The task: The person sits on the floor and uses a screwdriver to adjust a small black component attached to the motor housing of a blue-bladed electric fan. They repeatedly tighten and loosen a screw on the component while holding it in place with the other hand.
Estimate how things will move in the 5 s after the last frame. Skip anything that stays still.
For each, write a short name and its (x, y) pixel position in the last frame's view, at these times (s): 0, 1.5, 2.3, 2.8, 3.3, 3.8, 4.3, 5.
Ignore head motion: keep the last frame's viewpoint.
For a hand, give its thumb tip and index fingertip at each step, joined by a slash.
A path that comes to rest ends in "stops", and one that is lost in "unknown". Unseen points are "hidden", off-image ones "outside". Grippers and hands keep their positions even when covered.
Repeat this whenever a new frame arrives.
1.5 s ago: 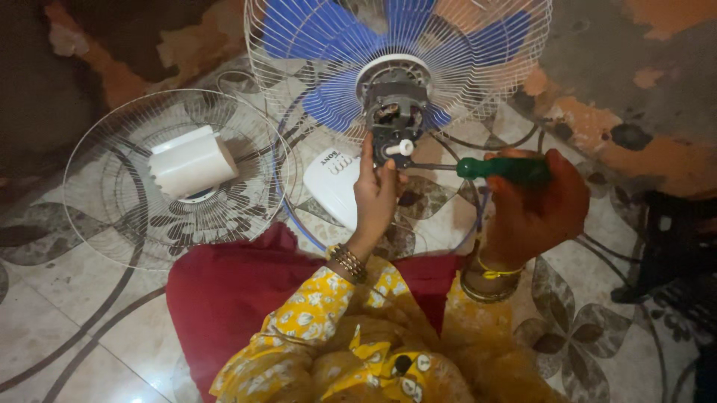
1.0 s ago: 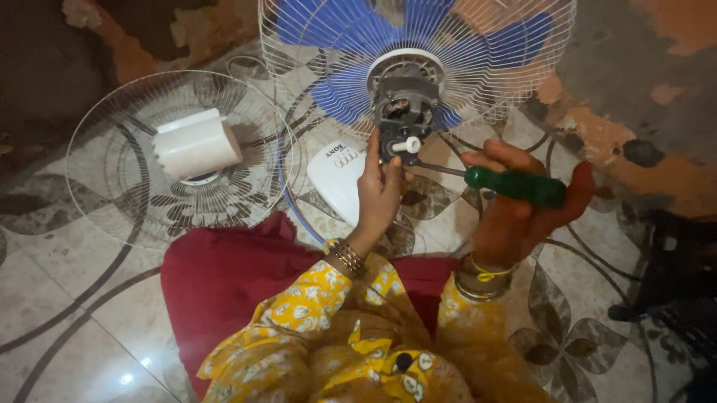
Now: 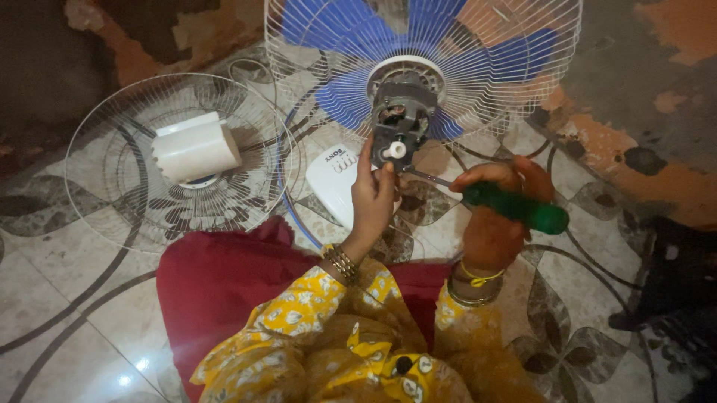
green-handled screwdriver: (486, 194) (490, 155) (535, 133) (507, 171) (489, 153) (495, 156) (487, 153) (484, 146)
right hand: (517, 214)/(520, 160) (511, 172)/(483, 136) (555, 119)/(549, 96) (526, 164)/(544, 158) (512, 151)/(521, 119) (517, 143)/(552, 133) (533, 148)/(535, 106) (504, 148)/(499, 110)

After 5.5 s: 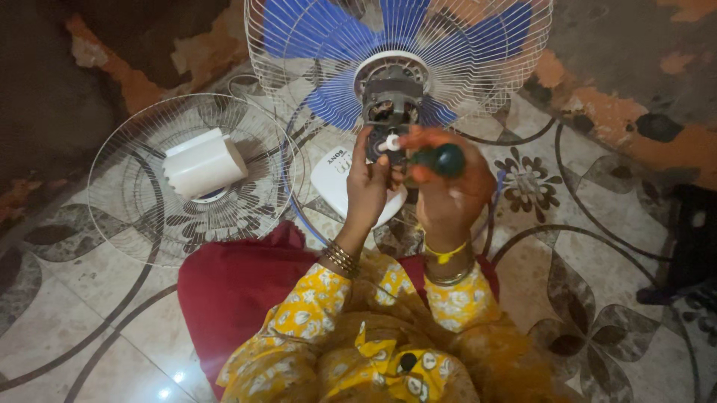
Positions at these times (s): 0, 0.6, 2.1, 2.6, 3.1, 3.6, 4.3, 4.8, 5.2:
green-handled screwdriver: (431, 159) (471, 130) (461, 169) (473, 171) (469, 194) (463, 211) (487, 151) (491, 138) (487, 153)
right hand: (416, 171)/(436, 146) (486, 122)/(498, 95) (480, 196)/(487, 146) (485, 203)/(500, 159) (470, 230)/(466, 195) (461, 243)/(456, 210) (493, 177)/(481, 134) (526, 149)/(516, 114) (500, 167)/(508, 135)

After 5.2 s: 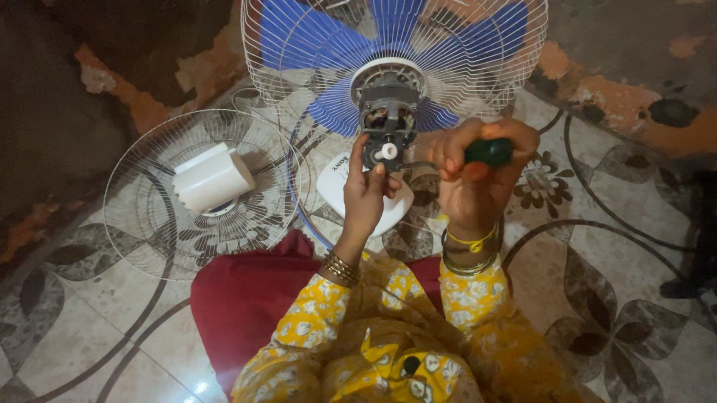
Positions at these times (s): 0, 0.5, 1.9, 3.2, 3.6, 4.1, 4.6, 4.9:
green-handled screwdriver: (466, 157) (468, 144) (415, 156) (489, 162) (477, 171) (473, 171) (473, 169) (454, 154)
left hand: (382, 164)/(364, 138) (380, 164)/(359, 137) (388, 166)/(384, 160) (378, 168)/(350, 149) (393, 170)/(355, 139) stops
right hand: (479, 171)/(487, 136) (464, 138)/(465, 123) (397, 164)/(399, 158) (495, 168)/(500, 145) (468, 177)/(483, 152) (465, 177)/(485, 153) (464, 173)/(484, 148) (428, 150)/(492, 107)

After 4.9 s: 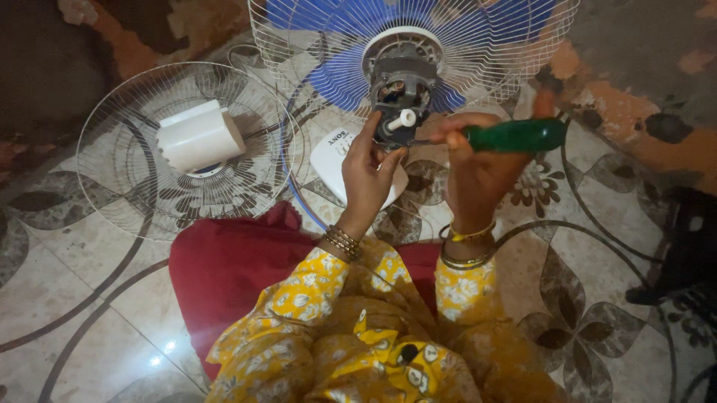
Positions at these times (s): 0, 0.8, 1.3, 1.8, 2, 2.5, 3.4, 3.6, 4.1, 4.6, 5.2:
green-handled screwdriver: (485, 139) (489, 129) (483, 130) (498, 130) (487, 111) (476, 122) (502, 102) (504, 101) (509, 113) (485, 105) (463, 101)
left hand: (404, 153)/(376, 113) (405, 152)/(376, 114) (403, 153)/(377, 116) (405, 154)/(379, 116) (406, 156)/(379, 117) (407, 154)/(380, 115) (383, 125)/(386, 124) (388, 126)/(388, 126) (381, 121)/(388, 114) (370, 117)/(385, 132) (373, 120)/(385, 125)
right hand: (460, 131)/(534, 96) (475, 132)/(462, 118) (452, 132)/(460, 117) (495, 136)/(469, 104) (498, 129)/(467, 97) (457, 114)/(483, 86) (565, 97)/(508, 105) (561, 87)/(515, 95) (581, 106)/(532, 135) (546, 75)/(499, 92) (526, 75)/(511, 45)

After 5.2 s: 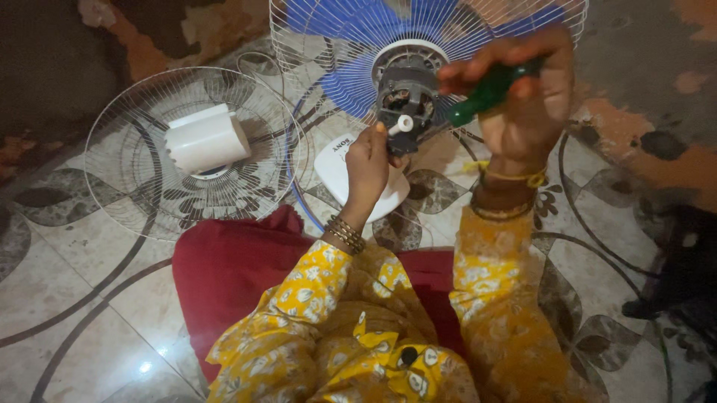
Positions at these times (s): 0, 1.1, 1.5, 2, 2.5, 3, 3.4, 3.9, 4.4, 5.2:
green-handled screwdriver: (473, 105) (475, 119) (499, 135) (445, 140) (396, 151) (426, 162) (465, 143) (456, 104) (431, 125) (433, 127)
blue-bladed electric fan: (409, 78) (406, 74) (410, 73) (411, 79) (411, 79) (411, 79) (411, 79) (420, 77) (427, 79) (428, 79)
left hand: (381, 125)/(391, 130) (375, 122)/(387, 128) (379, 125)/(391, 124) (353, 138)/(361, 135) (342, 138)/(365, 123) (378, 130)/(389, 113) (354, 90)/(365, 84) (388, 140)/(388, 124) (411, 152)/(405, 119) (415, 159)/(406, 124)
right hand: (533, 81)/(520, 54) (553, 101)/(511, 83) (567, 136)/(551, 103) (419, 134)/(430, 135) (379, 157)/(387, 143) (403, 165)/(406, 158) (436, 133)/(443, 129) (427, 110)/(431, 102) (414, 131)/(412, 118) (420, 139)/(414, 126)

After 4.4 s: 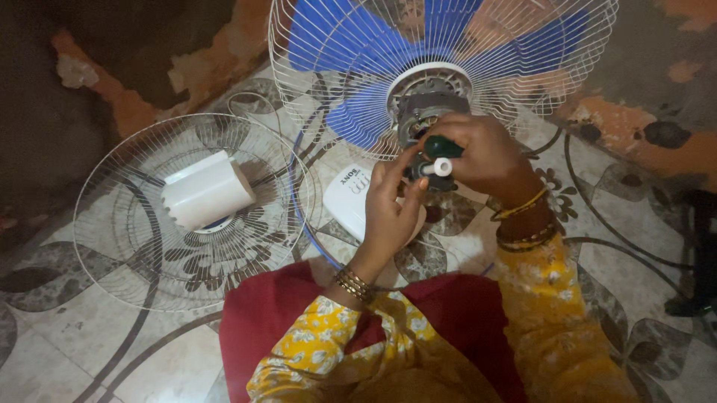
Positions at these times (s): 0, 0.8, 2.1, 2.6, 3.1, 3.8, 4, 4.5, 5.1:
green-handled screwdriver: (441, 149) (444, 151) (492, 173) (457, 192) (459, 196) (461, 197) (459, 197) (456, 199) (443, 207)
left hand: (424, 180)/(413, 146) (429, 186)/(415, 151) (424, 183)/(416, 153) (421, 160)/(427, 149) (427, 166)/(433, 153) (421, 163)/(426, 155) (428, 170)/(425, 156) (421, 164)/(425, 155) (411, 161)/(417, 155)
right hand: (424, 158)/(420, 144) (431, 165)/(423, 152) (460, 166)/(463, 150) (426, 183)/(445, 162) (435, 186)/(443, 165) (433, 186)/(444, 165) (434, 186)/(447, 167) (433, 187)/(448, 166) (419, 194)/(435, 168)

